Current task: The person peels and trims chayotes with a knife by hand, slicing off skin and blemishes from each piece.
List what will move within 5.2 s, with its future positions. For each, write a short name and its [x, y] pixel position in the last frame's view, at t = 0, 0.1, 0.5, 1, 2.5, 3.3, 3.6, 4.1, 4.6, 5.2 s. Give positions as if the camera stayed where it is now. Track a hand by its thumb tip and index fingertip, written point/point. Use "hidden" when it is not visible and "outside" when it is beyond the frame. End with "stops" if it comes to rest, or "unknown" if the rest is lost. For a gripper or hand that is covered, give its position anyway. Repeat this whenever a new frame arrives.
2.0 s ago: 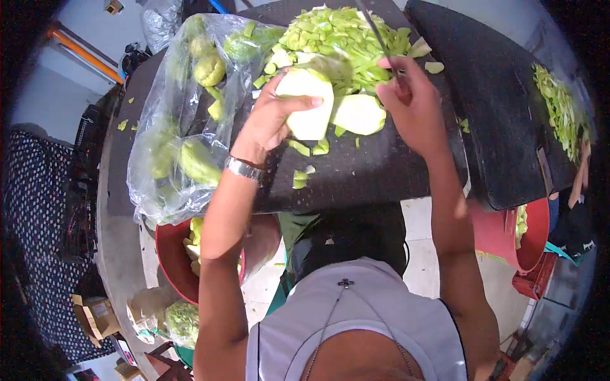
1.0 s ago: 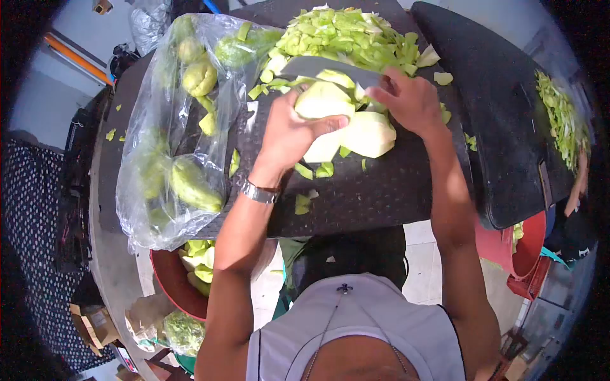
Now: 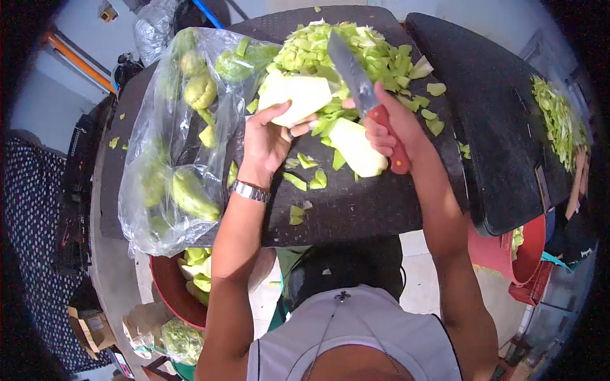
kitchen knife with red-brown handle: [363, 93] [373, 80] [393, 58] [354, 78] [340, 147] [331, 140] [330, 142] [329, 140] [331, 144] [299, 129]
peeled chayote half: [295, 99] [292, 101] [277, 105] [284, 112] [286, 103] [307, 110] [306, 114] [310, 116] [314, 116] [278, 108]
left hand: [281, 96]/[296, 92] [270, 93]/[294, 85] [250, 98]/[279, 84] [259, 99]/[292, 88] [261, 82]/[285, 74] [280, 91]/[304, 84] [281, 93]/[305, 87] [287, 93]/[308, 91] [291, 97]/[310, 96] [234, 89]/[281, 73]
right hand: [381, 82]/[350, 114] [395, 76]/[380, 125] [402, 74]/[380, 87] [361, 107]/[373, 95] [351, 169]/[351, 131] [338, 156]/[342, 119] [336, 157]/[332, 129] [334, 146]/[324, 157] [336, 143]/[327, 156] [307, 161]/[337, 168]

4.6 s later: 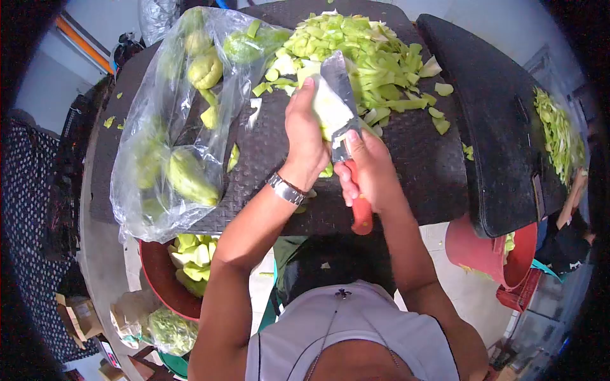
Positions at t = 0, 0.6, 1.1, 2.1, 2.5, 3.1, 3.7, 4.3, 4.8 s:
kitchen knife with red-brown handle: [344, 131] [315, 113] [295, 124] [304, 93] [319, 78] [333, 80] [331, 104] [322, 112] [323, 114]
peeled chayote half: [327, 103] [293, 90] [292, 90] [313, 98] [307, 80] [309, 83] [282, 85] [295, 94] [305, 99]
left hand: [306, 81]/[324, 82] [247, 67]/[299, 54] [246, 73]/[297, 62] [286, 81]/[312, 70] [330, 91]/[308, 56] [316, 71]/[312, 61] [252, 65]/[278, 55] [265, 67]/[299, 65] [283, 67]/[312, 70]
right hand: [350, 131]/[338, 144] [322, 146]/[350, 156] [305, 159]/[323, 159] [317, 117]/[336, 117] [341, 78]/[351, 135] [351, 84]/[351, 114] [336, 111]/[331, 111] [325, 120]/[319, 127] [326, 107]/[317, 121]

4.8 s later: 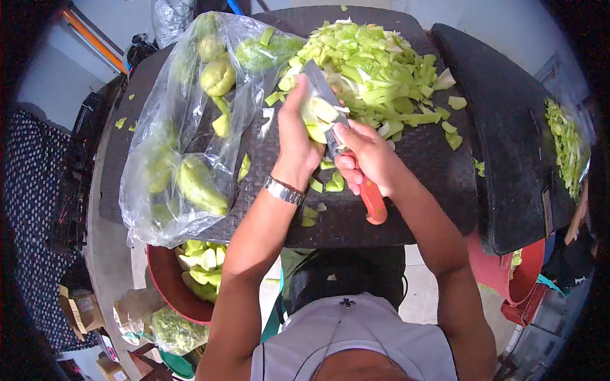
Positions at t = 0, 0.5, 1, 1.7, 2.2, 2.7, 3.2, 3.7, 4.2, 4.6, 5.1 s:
kitchen knife with red-brown handle: [335, 129] [334, 130] [334, 135] [340, 129] [352, 109] [356, 107] [359, 102] [363, 100] [386, 100] [348, 126] [342, 128]
peeled chayote half: [317, 112] [318, 111] [319, 108] [315, 106] [328, 113] [332, 112] [336, 114] [339, 116] [313, 102] [294, 98] [292, 98]
left hand: [296, 79]/[326, 82] [313, 94]/[323, 85] [296, 80]/[319, 83] [295, 76]/[318, 74] [316, 80]/[330, 77] [340, 98]/[336, 83] [342, 102]/[338, 82] [346, 99]/[343, 81] [297, 85]/[322, 77] [265, 74]/[289, 66] [263, 75]/[287, 68]
right hand: [339, 123]/[330, 136] [342, 117]/[334, 137] [338, 124]/[338, 143] [340, 123]/[337, 137] [334, 128]/[348, 117] [342, 126]/[363, 119] [349, 126]/[364, 113] [355, 122]/[366, 105] [385, 99]/[381, 103] [353, 132]/[351, 132] [346, 136]/[348, 138]

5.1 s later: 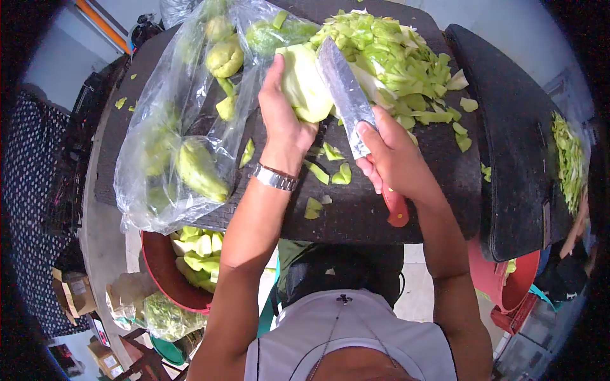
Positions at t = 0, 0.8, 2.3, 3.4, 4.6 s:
peeled chayote half: [305, 83] [331, 96] [329, 94] [306, 85] [295, 83]
left hand: [276, 56]/[302, 51] [310, 65]/[333, 63] [301, 60]/[334, 60] [286, 58]/[307, 52] [270, 57]/[292, 51]
right hand: [361, 127]/[361, 130] [356, 121]/[352, 130] [370, 103]/[369, 126] [363, 125]/[357, 129] [356, 127]/[347, 131]

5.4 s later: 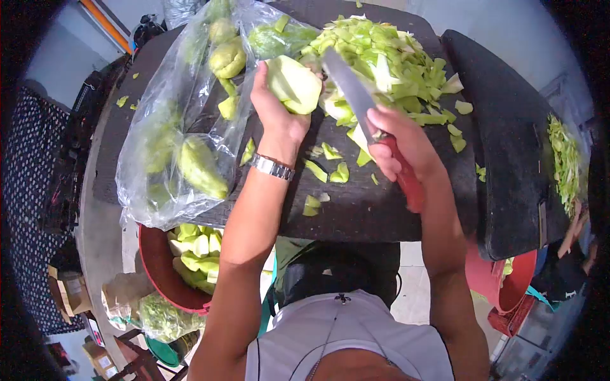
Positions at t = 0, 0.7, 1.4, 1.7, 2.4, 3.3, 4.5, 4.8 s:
kitchen knife with red-brown handle: [366, 114] [394, 96] [350, 121] [358, 111] [345, 119] [434, 67] [434, 77] [428, 80]
peeled chayote half: [292, 85] [237, 152] [264, 117] [295, 70] [296, 84] [296, 84] hidden hidden
peeled chayote half: [364, 139] [364, 139] [364, 139] [364, 139] [364, 139] [364, 139] [364, 139] [421, 173]
left hand: [262, 65]/[289, 59] [211, 129]/[245, 119] [237, 91]/[268, 82] [272, 43]/[293, 40] [275, 55]/[298, 52] [268, 57]/[301, 57] [398, 185]/[385, 146] [419, 183]/[407, 152]
right hand: [373, 109]/[373, 129] [390, 105]/[394, 108] [357, 127]/[347, 124] [362, 122]/[352, 122] [349, 126]/[341, 132] [428, 81]/[429, 83] [433, 101]/[444, 101] [431, 103]/[441, 107]

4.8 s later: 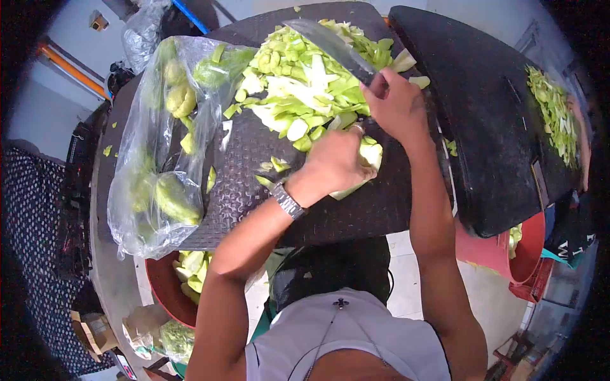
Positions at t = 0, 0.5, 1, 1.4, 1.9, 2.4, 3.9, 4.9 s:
kitchen knife with red-brown handle: [356, 67] [324, 72] [294, 77] [318, 70] [316, 220] [299, 107] [312, 83] [309, 77]
peeled chayote half: [357, 167] [289, 119] [285, 128] [257, 115] [200, 114] [207, 112] [214, 109] [248, 111]
pile of green chayote peels: [310, 78] [310, 78] [310, 78] [310, 78] [310, 78] [293, 70] [301, 54] [290, 54]
left hand: [371, 175]/[353, 147] [268, 86]/[298, 85] [267, 93]/[295, 98] [238, 88]/[256, 85] [174, 100]/[193, 88] [186, 99]/[205, 86] [205, 98]/[216, 90] [243, 98]/[254, 91]
right hand: [365, 90]/[378, 90] [313, 104]/[318, 101] [286, 112]/[300, 107] [309, 96]/[330, 90] [326, 225]/[341, 211] [308, 112]/[326, 98] [318, 82]/[327, 72] [290, 92]/[312, 86]

